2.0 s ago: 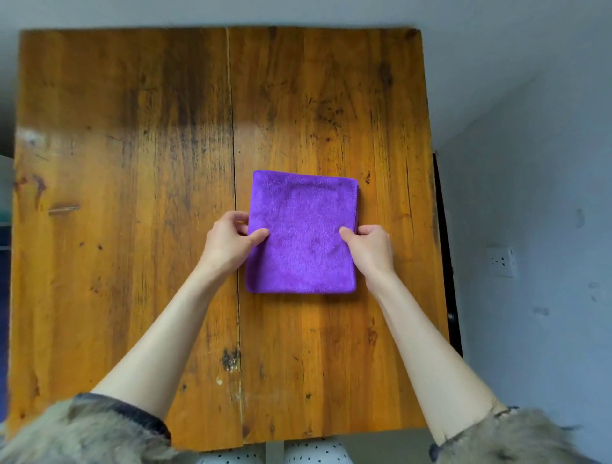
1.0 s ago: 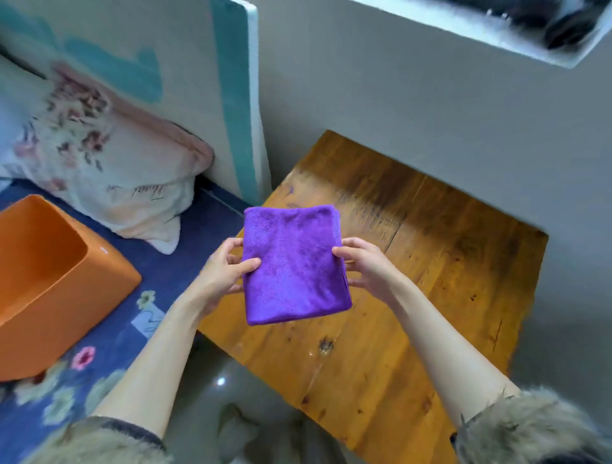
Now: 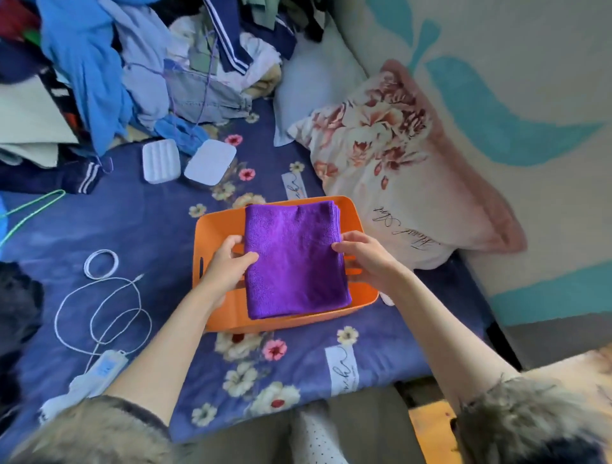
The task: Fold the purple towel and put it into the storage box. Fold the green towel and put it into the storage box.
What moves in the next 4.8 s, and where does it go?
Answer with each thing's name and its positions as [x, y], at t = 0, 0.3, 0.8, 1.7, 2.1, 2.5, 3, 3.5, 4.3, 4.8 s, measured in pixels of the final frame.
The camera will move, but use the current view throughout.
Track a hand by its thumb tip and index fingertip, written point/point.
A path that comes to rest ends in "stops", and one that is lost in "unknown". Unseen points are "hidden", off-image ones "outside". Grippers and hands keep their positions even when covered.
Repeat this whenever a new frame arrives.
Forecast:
purple towel: [295, 258] [278, 263] [261, 268] [259, 270] [255, 262] [255, 262] hidden hidden hidden hidden
left hand: [257, 253]/[254, 239] [251, 264]/[247, 255] [238, 270]/[232, 265] [262, 297]/[251, 258] [276, 265]/[273, 247] [357, 253]/[367, 234] outside unknown
right hand: [330, 248]/[335, 243] [303, 257]/[304, 252] [282, 267]/[282, 265] [275, 296]/[267, 259] [308, 264]/[314, 239] [394, 282]/[425, 262] outside unknown

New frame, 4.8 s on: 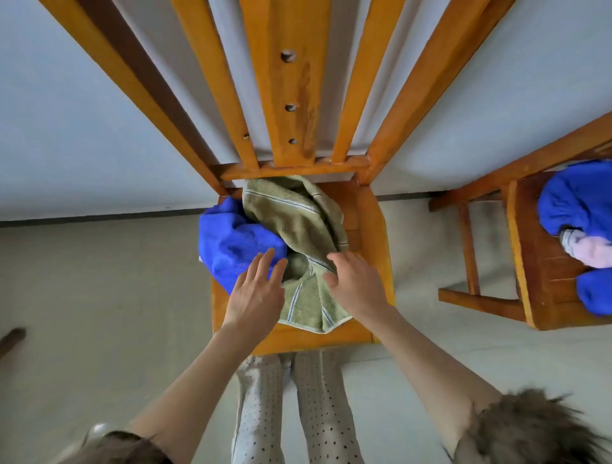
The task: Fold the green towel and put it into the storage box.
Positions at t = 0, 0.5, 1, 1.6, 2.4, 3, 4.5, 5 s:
green striped towel: [304, 247] [316, 250] [369, 232] [446, 336] hidden hidden hidden outside
left hand: [270, 309]/[274, 273] [309, 242]/[311, 240] [334, 166]/[333, 162] unknown
right hand: [324, 268]/[328, 250] [336, 254]/[332, 251] [388, 189]/[384, 181] unknown

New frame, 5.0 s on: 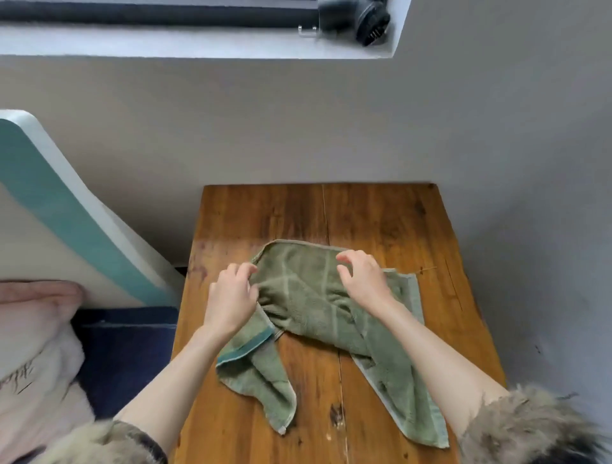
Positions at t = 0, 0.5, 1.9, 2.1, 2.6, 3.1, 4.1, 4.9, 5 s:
green striped towel: [320, 301] [313, 302] [298, 300] [299, 302] [305, 301] [299, 291] [328, 289] [324, 306] [324, 306]
left hand: [254, 279]/[255, 265] [235, 306]/[239, 304] [249, 322]/[236, 276] [268, 357]/[256, 302] [261, 367]/[250, 303] [348, 320]/[346, 294] [311, 364]/[311, 346] [262, 337]/[262, 316] [246, 323]/[246, 304]
right hand: [342, 262]/[337, 254] [314, 319]/[329, 286] [311, 291]/[325, 267] [303, 304]/[322, 265] [332, 307]/[343, 283] [402, 311]/[411, 298] [403, 355]/[403, 347] [349, 317]/[349, 301] [324, 306]/[322, 285]

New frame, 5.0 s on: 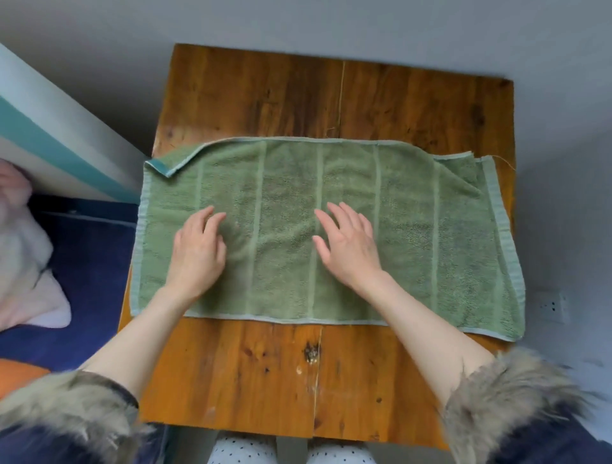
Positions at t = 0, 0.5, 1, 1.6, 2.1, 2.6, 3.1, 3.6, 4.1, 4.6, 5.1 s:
green striped towel: [316, 230] [321, 232] [318, 230] [304, 229] [337, 233] [379, 238] [377, 241] [337, 251] [319, 250] [319, 255] [319, 271]
left hand: [216, 240]/[219, 216] [200, 172]/[195, 142] [165, 177]/[150, 152] [125, 166]/[126, 168] [238, 157]/[241, 150] [328, 229]/[334, 212] [289, 249]/[300, 224] [255, 233]/[271, 217] [225, 282]/[234, 264] [244, 249]/[273, 229] [251, 258]/[250, 256]
right hand: [315, 234]/[318, 206] [235, 186]/[247, 150] [229, 181]/[244, 148] [182, 213]/[190, 179] [261, 201]/[250, 202] [361, 236]/[353, 241] [330, 235]/[330, 240] [305, 266]/[310, 286] [306, 292]/[327, 265] [304, 359]/[329, 329] [352, 322]/[350, 334]

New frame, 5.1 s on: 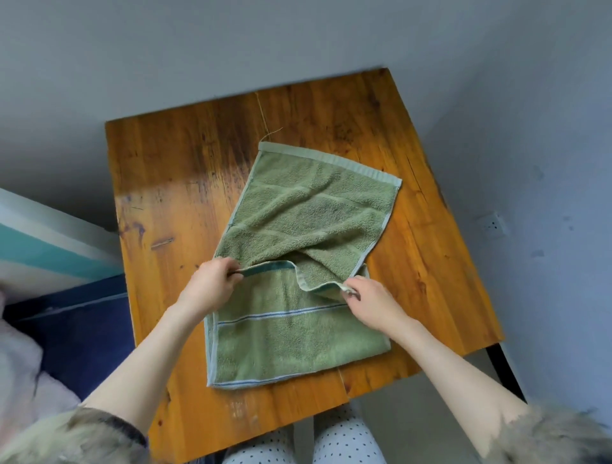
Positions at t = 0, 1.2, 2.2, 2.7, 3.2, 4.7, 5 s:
green striped towel: [301, 263] [306, 229] [302, 172] [301, 108] [275, 166] [297, 273] [290, 256]
left hand: [241, 271]/[239, 271] [276, 160]/[280, 161] [198, 80]/[196, 85] [29, 18]/outside outside [192, 271]/[202, 269] [193, 230]/[200, 227]
right hand: [343, 288]/[345, 298] [381, 182]/[383, 183] [431, 103]/[429, 107] outside outside [389, 234]/[385, 240] [362, 200]/[360, 202]

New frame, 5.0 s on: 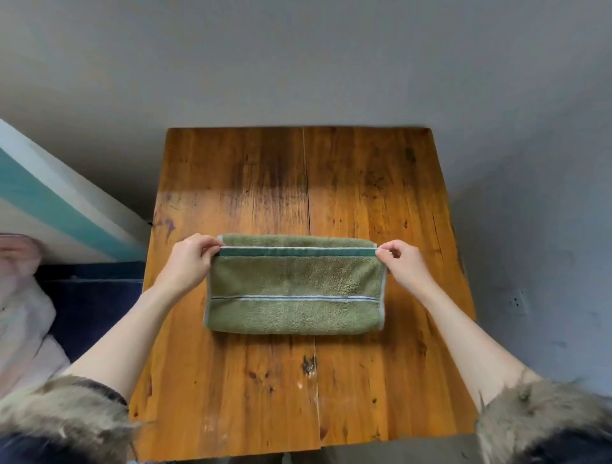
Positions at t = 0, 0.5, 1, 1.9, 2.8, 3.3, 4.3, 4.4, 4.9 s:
green striped towel: [296, 286] [295, 279] [295, 280] [298, 281] [296, 280] [316, 277] [346, 277] [344, 277] [341, 278]
left hand: [216, 242]/[222, 240] [226, 229]/[228, 229] [283, 269]/[279, 246] [223, 274]/[216, 270] [223, 281]/[226, 272] [290, 262]/[288, 242] [339, 274]/[343, 255] [344, 282]/[339, 256] [352, 297]/[344, 267]
right hand: [377, 248]/[374, 250] [369, 235]/[366, 236] [307, 267]/[313, 244] [284, 287]/[291, 261] [282, 290]/[290, 264] [343, 271]/[342, 255] [378, 272]/[374, 273] [373, 263]/[374, 264] [355, 262]/[355, 241]

